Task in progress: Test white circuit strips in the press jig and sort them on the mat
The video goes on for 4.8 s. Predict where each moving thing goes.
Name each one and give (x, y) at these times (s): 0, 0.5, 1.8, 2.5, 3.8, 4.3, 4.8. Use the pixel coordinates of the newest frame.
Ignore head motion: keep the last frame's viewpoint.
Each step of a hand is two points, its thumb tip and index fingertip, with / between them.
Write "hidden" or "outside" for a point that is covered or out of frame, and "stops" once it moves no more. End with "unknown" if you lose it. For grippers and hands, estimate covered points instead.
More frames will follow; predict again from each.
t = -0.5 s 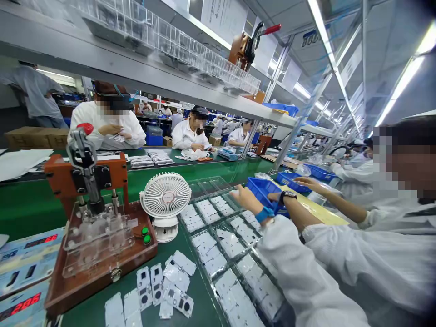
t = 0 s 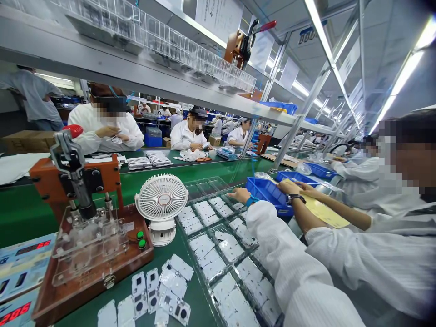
red-handled press lever: (73, 132) (73, 132) (73, 132) (73, 132) (74, 125) (68, 205) (73, 196)
white circuit strip: (107, 315) (107, 315) (82, 251) stops
white circuit strip: (126, 312) (126, 312) (111, 237) (109, 242) (108, 245) stops

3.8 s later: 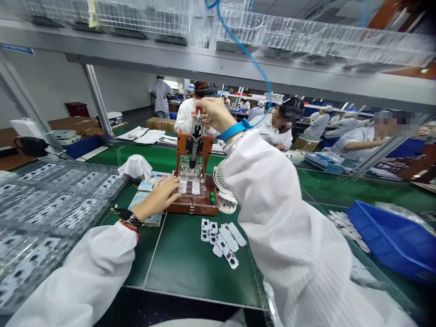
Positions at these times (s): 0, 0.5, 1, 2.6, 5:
red-handled press lever: (200, 109) (194, 152) (196, 148) stops
left hand: (180, 193)/(183, 185) (152, 218)/(160, 189) (146, 219)/(164, 187) (143, 214)/(157, 187) unknown
right hand: (194, 102)/(194, 102) (195, 156)/(183, 150) (217, 201)/(208, 194) (223, 207)/(219, 208) unknown

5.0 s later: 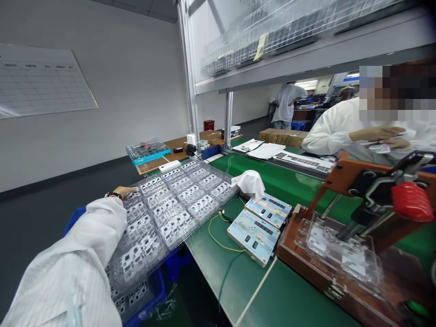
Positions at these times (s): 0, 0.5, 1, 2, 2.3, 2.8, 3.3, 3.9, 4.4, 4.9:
red-handled press lever: (411, 201) (411, 201) (411, 201) (411, 201) (411, 201) (411, 201) (411, 201) (421, 203) (434, 124) (434, 124)
bunch of white circuit strips: hidden hidden (203, 192) (320, 309) (328, 324) outside outside (324, 320) (320, 315) (320, 315)

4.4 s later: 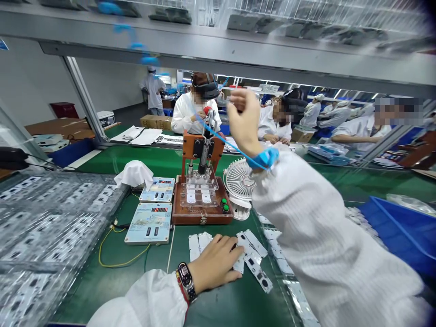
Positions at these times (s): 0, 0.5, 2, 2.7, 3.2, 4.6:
bunch of white circuit strips: (201, 244) (201, 244) (201, 244) (201, 244) (201, 244) (196, 253)
left hand: (243, 278)/(245, 252) (244, 280)/(245, 252) (244, 276)/(239, 243) (235, 261)/(231, 234) (231, 254)/(229, 233) (191, 263)/(195, 235)
right hand: (228, 108)/(228, 102) (204, 205)/(199, 200) (332, 201)/(346, 203) (328, 201)/(330, 203) (330, 198)/(327, 199) (203, 277)/(193, 242)

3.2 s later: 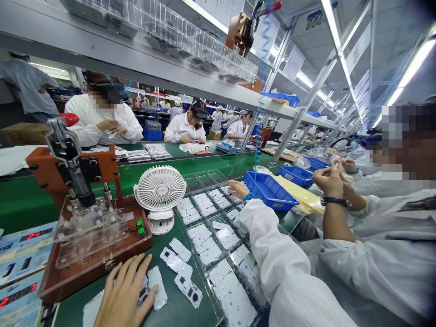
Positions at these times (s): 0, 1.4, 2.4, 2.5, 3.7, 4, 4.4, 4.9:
red-handled press lever: (69, 119) (69, 119) (69, 119) (69, 119) (71, 121) (62, 119) (59, 110) (61, 178)
bunch of white circuit strips: (99, 306) (101, 322) (130, 295) stops
white circuit strip: hidden outside (84, 238) stops
white circuit strip: hidden (114, 313) (111, 230) stops
left hand: (154, 284)/(152, 258) outside/(98, 294) (88, 244)/(95, 227) (88, 244)/(95, 228) unknown
right hand: (227, 182)/(227, 183) outside/(91, 311) (106, 242)/(106, 225) (106, 241)/(107, 226) (81, 124)/(80, 130) (44, 103)/(53, 118) (38, 92)/(40, 99) (68, 203)/(22, 206)

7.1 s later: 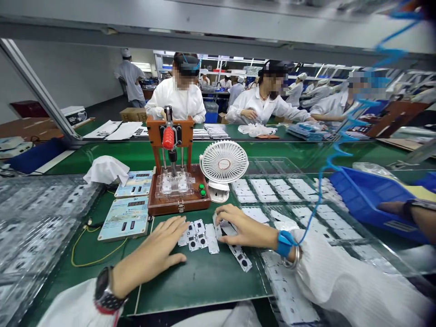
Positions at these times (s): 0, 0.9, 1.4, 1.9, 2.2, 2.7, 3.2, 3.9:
bunch of white circuit strips: (194, 235) (193, 233) (192, 236) (195, 237) (194, 232) (188, 227) (184, 231) (184, 231)
left hand: (181, 257)/(190, 227) (195, 240)/(200, 216) (186, 252)/(190, 223) (193, 254)/(196, 222) (213, 263)/(218, 232) (207, 245)/(213, 227) (233, 245)/(233, 232) (230, 240)/(220, 215)
right hand: (222, 241)/(218, 227) (204, 242)/(197, 225) (219, 254)/(208, 226) (225, 237)/(211, 216) (236, 242)/(221, 225) (221, 218)/(214, 216) (219, 213)/(212, 208) (227, 218)/(223, 216)

